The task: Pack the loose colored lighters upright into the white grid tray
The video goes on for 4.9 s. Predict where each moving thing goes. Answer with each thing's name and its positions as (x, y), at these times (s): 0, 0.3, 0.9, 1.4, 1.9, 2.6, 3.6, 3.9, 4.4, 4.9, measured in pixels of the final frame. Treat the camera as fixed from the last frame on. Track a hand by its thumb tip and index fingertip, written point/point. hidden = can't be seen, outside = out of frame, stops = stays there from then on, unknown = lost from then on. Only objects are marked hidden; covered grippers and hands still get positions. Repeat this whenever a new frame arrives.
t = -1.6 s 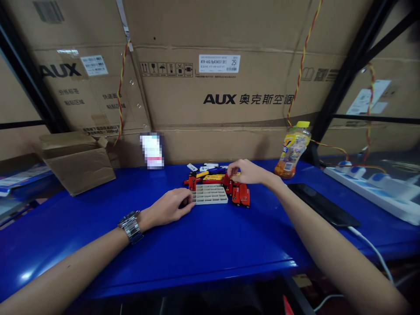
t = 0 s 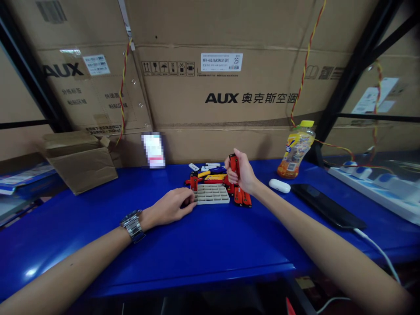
red lighter: (234, 167) (233, 169) (200, 182) (196, 184) stops
red lighter: (238, 196) (238, 196) (238, 196) (238, 196) (238, 196) (239, 194) (218, 180) (219, 183) (225, 165) (227, 167)
right hand: (232, 150)/(229, 164) (234, 152)/(230, 166) (200, 174)/(199, 176) (198, 181)/(195, 177) (207, 174)/(203, 171) (239, 209)/(237, 191) (219, 176)/(213, 164) (217, 179)/(214, 175) (221, 158)/(221, 164) (226, 152)/(227, 171)

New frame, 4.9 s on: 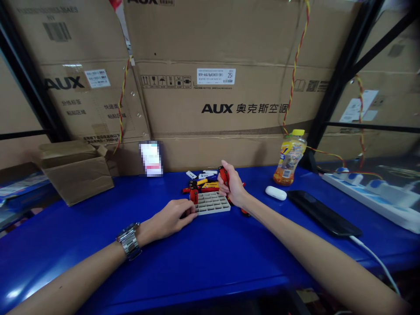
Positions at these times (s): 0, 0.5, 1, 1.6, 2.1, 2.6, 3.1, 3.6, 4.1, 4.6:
red lighter: (224, 176) (222, 176) (202, 196) (195, 196) (195, 198) (195, 198) (195, 198) (195, 198) (195, 198) hidden
red lighter: (244, 209) (244, 209) (244, 209) (244, 209) (244, 209) (242, 208) (222, 177) (223, 182) (214, 185) (196, 203)
left hand: (197, 214)/(194, 217) (195, 217)/(194, 214) (193, 213)/(193, 217) (192, 213)/(190, 220) (194, 214)/(191, 219) (194, 214)/(194, 217) (194, 214)/(194, 217) (194, 213)/(194, 217) (194, 214)/(194, 216) (185, 199)/(181, 204)
right hand: (222, 160)/(224, 179) (223, 163)/(223, 179) (197, 189)/(208, 197) (198, 195)/(197, 190) (235, 194)/(230, 192) (250, 207)/(241, 206) (214, 180)/(220, 176) (220, 166)/(221, 184) (210, 173)/(213, 181) (195, 196)/(194, 196)

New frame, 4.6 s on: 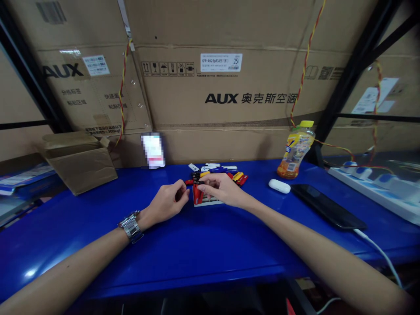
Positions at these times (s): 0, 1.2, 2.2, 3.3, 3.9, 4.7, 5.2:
red lighter: (234, 191) (234, 191) (234, 191) (234, 191) (234, 189) (227, 171) (227, 173)
left hand: (188, 190)/(184, 195) (187, 188)/(187, 191) (180, 171)/(184, 169) unknown
right hand: (198, 187)/(197, 188) (200, 188)/(200, 184) (212, 178)/(206, 171) (222, 175)/(216, 173) (247, 191)/(228, 188) (223, 170)/(225, 169) (213, 170)/(223, 178)

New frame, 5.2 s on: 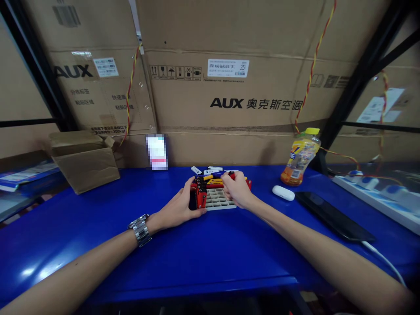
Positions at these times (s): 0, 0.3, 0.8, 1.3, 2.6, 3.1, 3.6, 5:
red lighter: (232, 178) (231, 179) (225, 179) (229, 173) (230, 176) (222, 175) (210, 185) (208, 185)
right hand: (217, 174)/(228, 182) (216, 173)/(227, 183) (222, 164)/(224, 172) (218, 171)/(220, 167) (219, 172)/(227, 174) (214, 174)/(212, 174) (207, 184)/(202, 180) (221, 172)/(222, 170)

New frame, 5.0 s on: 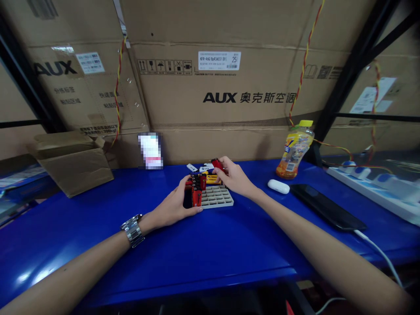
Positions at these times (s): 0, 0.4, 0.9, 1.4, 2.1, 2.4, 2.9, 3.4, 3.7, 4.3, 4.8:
red lighter: (218, 165) (219, 166) (223, 169) (224, 170) (220, 169) (216, 174) (205, 184) stops
red lighter: hidden hidden hidden hidden hidden hidden hidden (229, 180) (229, 181) (228, 165) (229, 168)
right hand: (216, 169)/(216, 167) (216, 168)/(214, 168) (214, 170)/(210, 161) (215, 168)/(217, 164) (215, 167)/(212, 160) (208, 172)/(208, 172) (205, 181)/(204, 177) (236, 178)/(228, 178) (232, 185)/(223, 181) (223, 163)/(216, 157) (221, 165)/(221, 162)

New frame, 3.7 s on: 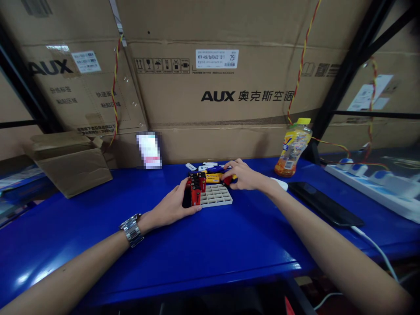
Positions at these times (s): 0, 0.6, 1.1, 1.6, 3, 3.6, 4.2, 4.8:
red lighter: (228, 179) (227, 164) (228, 167) (226, 168) (204, 187) stops
red lighter: hidden hidden hidden hidden (242, 179) (225, 168) stops
right hand: (231, 184)/(222, 180) (222, 162)/(215, 156) (220, 164)/(219, 160) (218, 166)/(217, 162) (246, 181)/(235, 179) (221, 171)/(220, 165) (218, 168)/(215, 156) (215, 168)/(207, 161)

